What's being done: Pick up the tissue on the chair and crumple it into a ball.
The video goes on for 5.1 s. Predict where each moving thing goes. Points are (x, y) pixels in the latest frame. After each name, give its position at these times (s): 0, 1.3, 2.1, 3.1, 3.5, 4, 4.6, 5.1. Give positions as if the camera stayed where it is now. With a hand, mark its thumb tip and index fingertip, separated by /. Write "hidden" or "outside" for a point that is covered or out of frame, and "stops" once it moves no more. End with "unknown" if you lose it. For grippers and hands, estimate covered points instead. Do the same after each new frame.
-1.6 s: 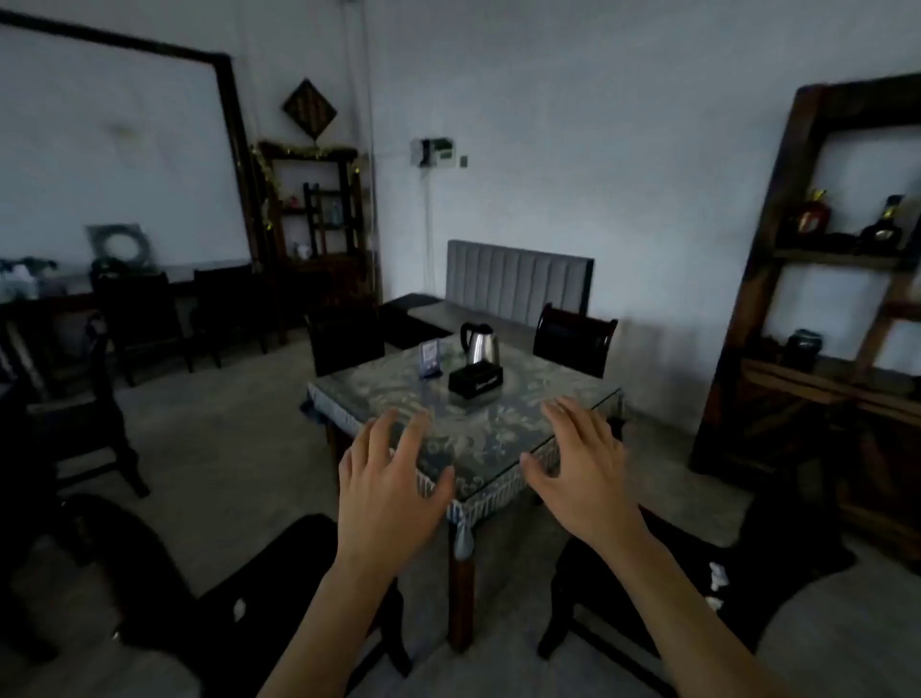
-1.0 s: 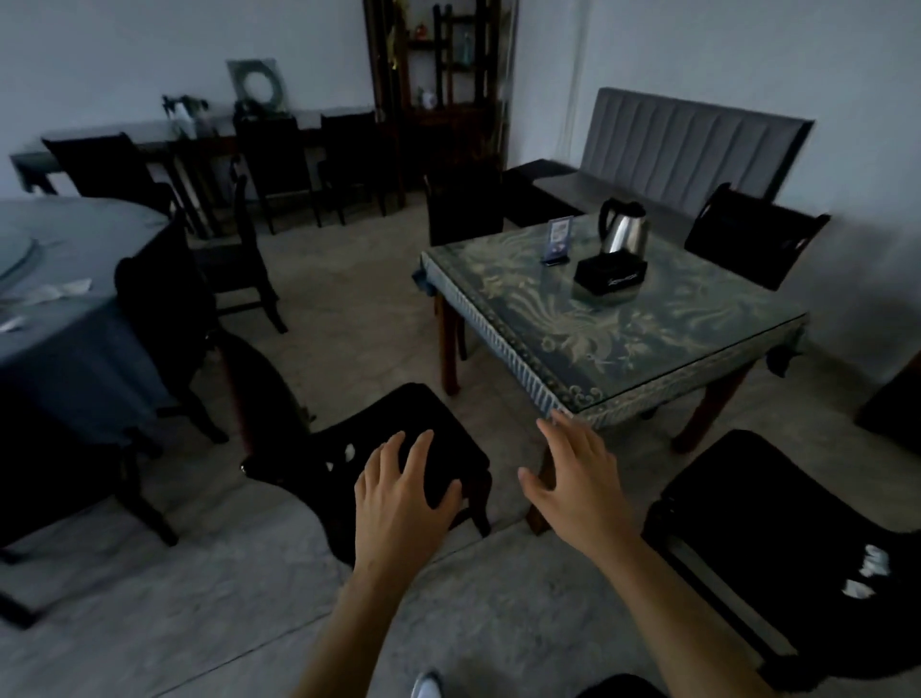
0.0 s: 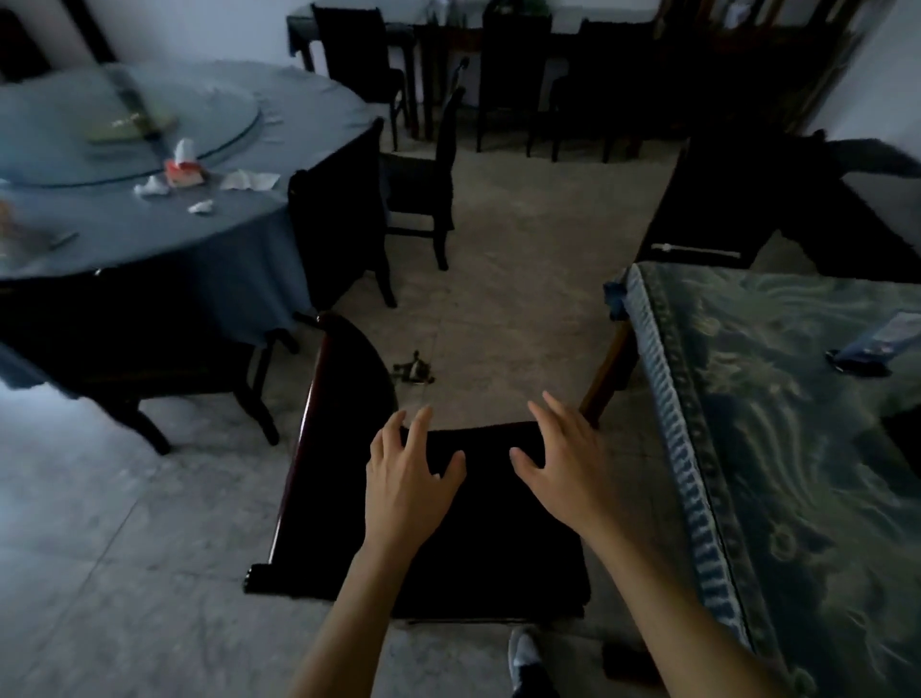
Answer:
crumpled white tissue: (403, 489) (403, 489) (410, 501) (429, 508) (436, 511) (433, 513) (454, 475) (442, 398)
crumpled white tissue: (432, 484) (432, 484) (444, 492) (463, 492) (444, 498) hidden hidden hidden
left hand: (462, 452)/(427, 403) (427, 497)/(408, 475) (414, 507)/(411, 501) (430, 505)/(428, 499) (433, 497)/(434, 487) (443, 505)/(445, 496) (463, 461)/(456, 467) (449, 390)/(439, 382)
right hand: (513, 444)/(530, 398) (442, 493)/(440, 467) (449, 493)/(447, 495) (460, 490)/(461, 490) (442, 498)/(443, 496) (451, 512)/(448, 497) (481, 472)/(487, 448) (476, 398)/(491, 368)

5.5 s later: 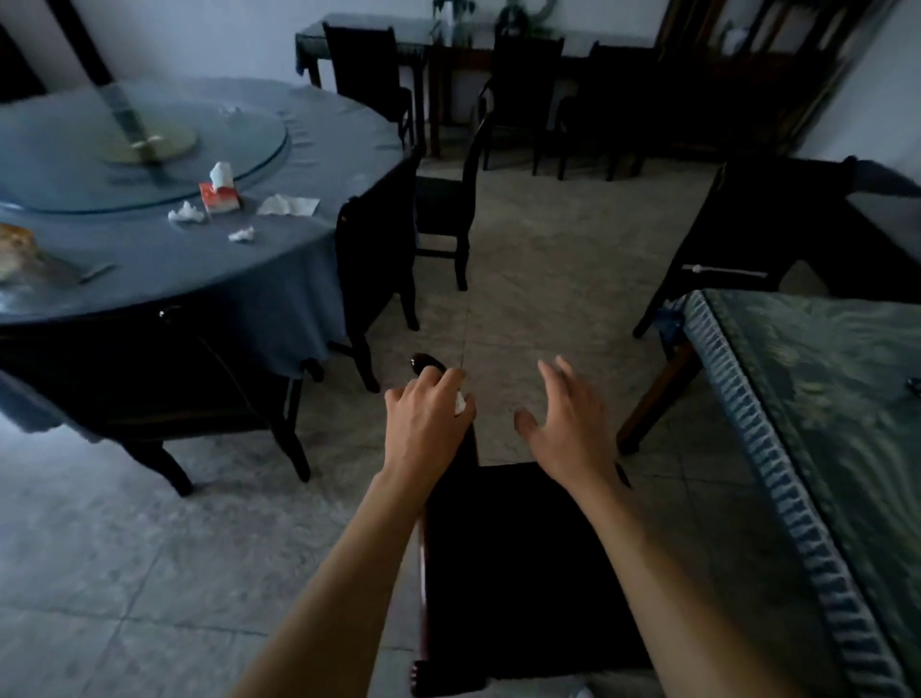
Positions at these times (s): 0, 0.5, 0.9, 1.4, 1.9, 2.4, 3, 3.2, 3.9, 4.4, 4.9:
crumpled white tissue: (459, 403) (337, 349) (334, 247) (390, 183) (459, 155) (568, 153) (679, 151) (706, 154) (795, 158) (834, 176) (802, 223)
left hand: (468, 395)/(459, 379) (343, 340)/(342, 332) (338, 242)/(337, 238) (396, 179)/(392, 177) (464, 151)/(470, 146) (574, 150)/(579, 146) (687, 147)/(693, 145) (712, 153)/(719, 149) (805, 156)/(812, 154) (843, 175)/(849, 173) (811, 223)/(816, 222)
right hand: (514, 407)/(543, 361) (395, 350)/(429, 309) (373, 255)/(403, 229) (419, 200)/(445, 181) (476, 163)/(503, 149) (583, 162)/(611, 154) (700, 159)/(727, 156) (728, 159)/(757, 157) (815, 165)/(842, 166) (853, 187)/(877, 189) (816, 235)/(836, 241)

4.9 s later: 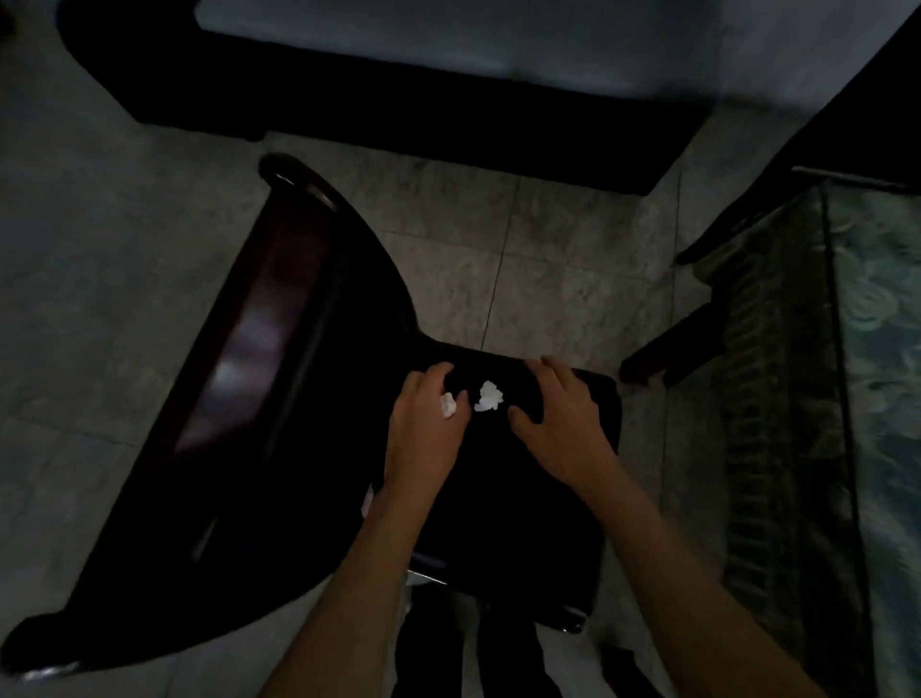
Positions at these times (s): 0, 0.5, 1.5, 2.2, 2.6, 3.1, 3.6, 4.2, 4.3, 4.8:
crumpled white tissue: (448, 406) (442, 419) (436, 448) (435, 476) (434, 489) (388, 534) (373, 561) (379, 535) (383, 525) (426, 492)
crumpled white tissue: (489, 396) (489, 396) (491, 417) (449, 463) hidden hidden hidden hidden hidden hidden
crumpled white tissue: (367, 501) (367, 501) (367, 501) (367, 501) (367, 501) (367, 501) (371, 510) (412, 489) (426, 483) (438, 481)
left hand: (465, 392)/(450, 363) (454, 411)/(444, 392) (435, 426)/(441, 418) (438, 454)/(448, 444) (431, 469)/(436, 462) (392, 516)/(396, 519) (371, 545)/(375, 543) (386, 522)/(390, 521) (394, 512)/(398, 510) (421, 473)/(434, 470)
right hand: (509, 408)/(528, 360) (483, 423)/(500, 390) (484, 411)/(492, 415) (449, 478)/(452, 473) (442, 488)/(432, 482) (407, 498)/(398, 475) (369, 539)/(371, 498) (411, 490)/(415, 493) (422, 483)/(425, 485) (436, 486)/(435, 477)

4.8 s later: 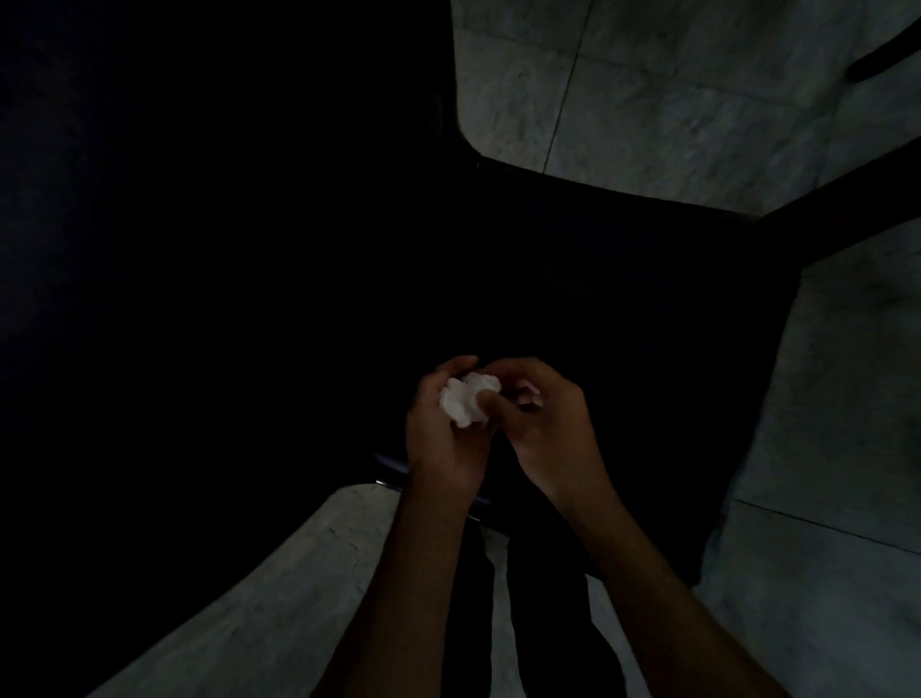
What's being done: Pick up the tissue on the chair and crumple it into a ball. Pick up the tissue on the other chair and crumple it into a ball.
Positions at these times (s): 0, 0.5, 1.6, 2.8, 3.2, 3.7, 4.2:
crumpled white tissue: (462, 402) (474, 396) (496, 354) hidden hidden hidden hidden
left hand: (455, 371)/(478, 367) (453, 356)/(502, 349) (524, 342)/(514, 317) unknown
right hand: (482, 395)/(480, 380) (487, 389)/(491, 381) (579, 362)/(601, 315) unknown

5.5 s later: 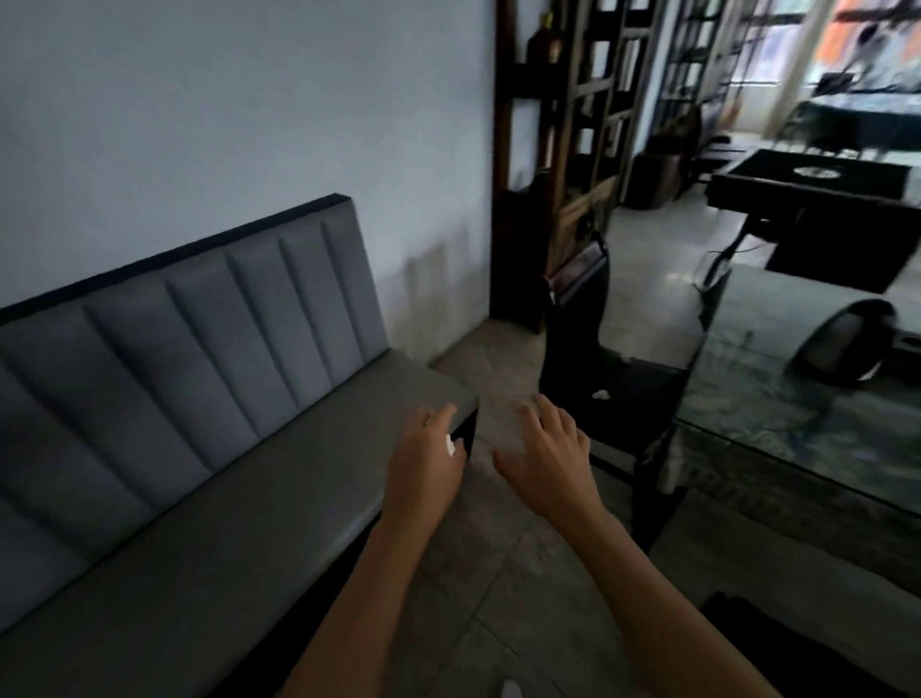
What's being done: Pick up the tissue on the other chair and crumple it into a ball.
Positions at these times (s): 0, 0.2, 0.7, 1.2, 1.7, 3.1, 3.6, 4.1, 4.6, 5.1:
crumpled white tissue: (450, 445) (497, 380) (563, 297) (591, 258) (625, 246) (585, 373) (577, 382) (586, 372) (598, 364) (600, 354)
crumpled white tissue: hidden hidden hidden (599, 395) (599, 395) (599, 395) (597, 394) (598, 370) hidden hidden
left hand: (456, 442)/(450, 406) (502, 375)/(500, 347) (570, 296)/(569, 277) (599, 256)/(599, 243) (633, 245)/(633, 234) (591, 372)/(589, 368) (580, 375)/(579, 378) (586, 367)/(591, 367) (603, 360)/(604, 359) (605, 357)/(607, 353)
right hand: (494, 451)/(517, 403) (535, 389)/(557, 354) (595, 303)/(619, 283) (618, 259)/(641, 250) (651, 249)/(670, 239) (607, 380)/(620, 376) (600, 397)/(598, 392) (597, 370)/(597, 370) (599, 366)/(603, 369) (621, 359)/(630, 358)

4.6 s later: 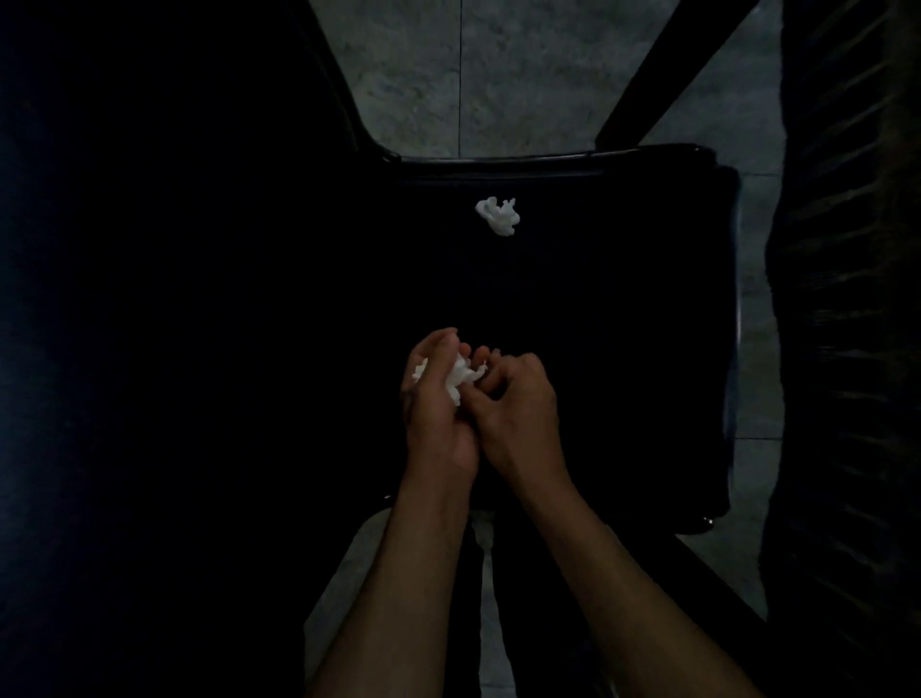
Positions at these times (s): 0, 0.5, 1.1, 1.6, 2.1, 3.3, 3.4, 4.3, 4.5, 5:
crumpled white tissue: (450, 377) (432, 293) (436, 253) (436, 262) (426, 291) (408, 326) (412, 316) hidden hidden hidden
crumpled white tissue: (498, 216) (498, 216) (503, 204) (512, 234) (534, 257) hidden hidden hidden hidden hidden
left hand: (459, 343)/(460, 337) (454, 292)/(455, 278) (439, 253)/(442, 238) (440, 264)/(442, 251) (454, 282)/(447, 270) (448, 314)/(450, 312) (451, 309)/(454, 303) unknown
right hand: (459, 382)/(478, 395) (512, 285)/(532, 246) (500, 238)/(475, 188) (517, 242)/(512, 228) (526, 255)/(530, 240) (503, 369)/(511, 333) (500, 343)/(523, 285) unknown

